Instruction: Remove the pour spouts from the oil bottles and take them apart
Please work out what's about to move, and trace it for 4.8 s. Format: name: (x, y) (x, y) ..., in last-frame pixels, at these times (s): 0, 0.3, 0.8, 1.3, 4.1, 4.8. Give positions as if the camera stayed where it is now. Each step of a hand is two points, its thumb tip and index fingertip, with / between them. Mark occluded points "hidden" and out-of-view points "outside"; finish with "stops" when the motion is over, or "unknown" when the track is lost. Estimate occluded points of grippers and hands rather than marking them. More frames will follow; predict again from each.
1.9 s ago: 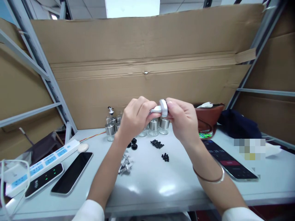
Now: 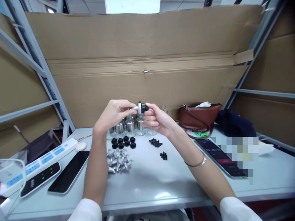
silver pour spout: (138, 108) (136, 109) (129, 113) (129, 123) hidden hidden
black stopper: (144, 108) (140, 107) (136, 113) (138, 140) stops
glass oil bottle with steel sleeve: hidden hidden hidden (141, 115) (142, 104) (144, 126)
silver pour spout: hidden hidden (140, 106) (140, 106) (146, 89) (144, 111)
black lever cap: hidden hidden (140, 103) (140, 103) (148, 85) (144, 106)
left hand: (137, 111)/(137, 111) (135, 110)/(132, 116) (131, 112)/(126, 119) (129, 126)/(125, 126) unknown
right hand: (143, 102)/(150, 114) (141, 105)/(141, 117) (138, 116)/(134, 113) (140, 142)/(138, 140) (144, 92)/(145, 86) (141, 113)/(143, 109)

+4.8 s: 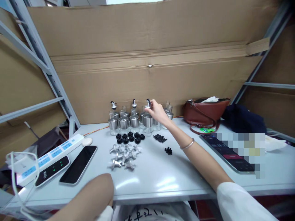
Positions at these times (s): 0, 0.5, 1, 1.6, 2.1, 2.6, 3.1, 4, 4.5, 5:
glass oil bottle with steel sleeve: (148, 122) (149, 123) (148, 133) (145, 137) (151, 150) (140, 134) (142, 127) (146, 118) (147, 114) (146, 111)
silver pour spout: (148, 106) (150, 106) (151, 112) (149, 115) (150, 124) (145, 120) (149, 112) stops
black lever cap: (149, 101) (151, 101) (153, 107) (150, 110) (154, 119) (148, 117) (154, 105) (152, 105) (150, 108) (151, 108)
right hand: (146, 109)/(148, 105) (145, 108)/(150, 104) (145, 115)/(149, 108) (142, 112)/(152, 120) (144, 120)/(152, 126) (140, 117)/(150, 125) (146, 103)/(152, 116) (147, 106)/(150, 114) (146, 109)/(147, 114) (147, 108)/(147, 113)

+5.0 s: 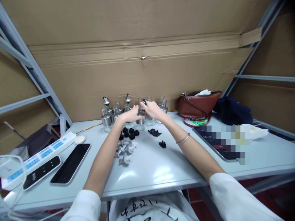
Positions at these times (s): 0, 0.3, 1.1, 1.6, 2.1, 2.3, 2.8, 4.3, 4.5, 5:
silver pour spout: (144, 105) (145, 105) (139, 105) (137, 112) (139, 113) (138, 113) (133, 113) (136, 116) stops
black lever cap: (145, 103) (145, 103) (140, 102) (140, 106) (140, 106) (138, 106) (146, 111) hidden hidden hidden
left hand: (143, 119)/(142, 110) (134, 114)/(130, 104) (145, 115)/(138, 119) (142, 123)/(128, 120) (146, 124)/(134, 123) (145, 122)/(132, 121) (134, 118)/(135, 114) (135, 121)/(140, 120) (134, 122)/(142, 121) (131, 123)/(140, 120)
right hand: (141, 103)/(141, 108) (141, 103)/(142, 108) (132, 105)/(134, 100) (134, 114)/(130, 103) (141, 108)/(135, 108) (140, 105)/(135, 110) (144, 113)/(150, 117) (137, 113)/(141, 119) (138, 111)/(144, 119) (136, 111)/(146, 118)

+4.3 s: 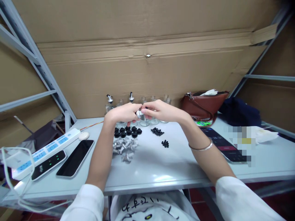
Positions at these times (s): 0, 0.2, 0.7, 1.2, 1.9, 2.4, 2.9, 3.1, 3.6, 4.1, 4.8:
silver pour spout: (140, 114) (140, 115) (139, 115) (131, 112) (128, 110) (140, 107) (158, 114) (161, 116) (157, 127) (151, 125) (153, 122)
black stopper: hidden hidden hidden hidden hidden hidden hidden (158, 116) (153, 128) (148, 125) (148, 121)
black lever cap: hidden hidden hidden (153, 98) (157, 120) (159, 129) hidden hidden hidden hidden hidden
small black spout tip: hidden hidden hidden (151, 99) (164, 138) hidden hidden hidden hidden hidden hidden
left hand: (139, 119)/(144, 118) (137, 120)/(145, 119) (134, 121)/(143, 118) (135, 121)/(138, 117) (131, 118)/(132, 114) (138, 113)/(141, 110) (153, 118)/(158, 113) (155, 119)/(158, 114) (153, 133)/(149, 125) (149, 127)/(147, 124) (148, 117)/(141, 123)
right hand: (141, 111)/(144, 117) (142, 109)/(147, 117) (141, 108)/(150, 116) (153, 97)/(152, 103) (167, 138)/(164, 138) (161, 131)/(159, 132) (157, 116)/(160, 123) (161, 112)/(165, 122) (155, 122)/(161, 133) (152, 122)/(155, 131) (152, 124)/(153, 127)

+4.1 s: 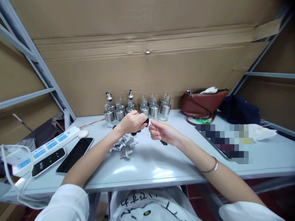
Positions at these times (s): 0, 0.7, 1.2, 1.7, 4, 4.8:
silver pour spout: (150, 123) (152, 120) (150, 121) (140, 146) hidden hidden
black stopper: (147, 123) (147, 118) (145, 121) (126, 125) hidden hidden
glass oil bottle with steel sleeve: (131, 103) (131, 103) (131, 103) (131, 103) (132, 104) (142, 119)
silver pour spout: (131, 96) (131, 96) (131, 96) (131, 96) (133, 90) (145, 103)
black lever cap: (130, 91) (130, 91) (130, 91) (130, 91) (133, 86) (145, 98)
left hand: (148, 125)/(146, 122) (147, 115)/(140, 121) (146, 117)/(138, 123) (123, 127)/(125, 124) unknown
right hand: (151, 120)/(154, 129) (151, 122)/(152, 125) (151, 122)/(150, 124) (142, 145)/(139, 146) (132, 89)/(132, 88) unknown

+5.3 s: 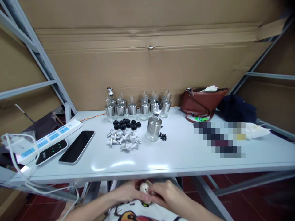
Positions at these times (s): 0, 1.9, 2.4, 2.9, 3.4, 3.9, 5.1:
glass oil bottle with steel sleeve: (153, 128) (153, 128) (148, 135) (147, 134) (146, 135) (151, 138) (149, 137)
silver pour spout: (157, 110) (157, 110) (150, 115) (150, 115) (149, 117) (155, 119) (152, 117)
black lever cap: (159, 106) (159, 106) (152, 110) (152, 110) (150, 110) (156, 105) hidden
left hand: (150, 205)/(154, 189) (163, 121)/(157, 97) (151, 121)/(151, 108) (151, 125)/(147, 122) (155, 129)/(145, 122) (159, 131)/(153, 124) (156, 130)/(151, 122)

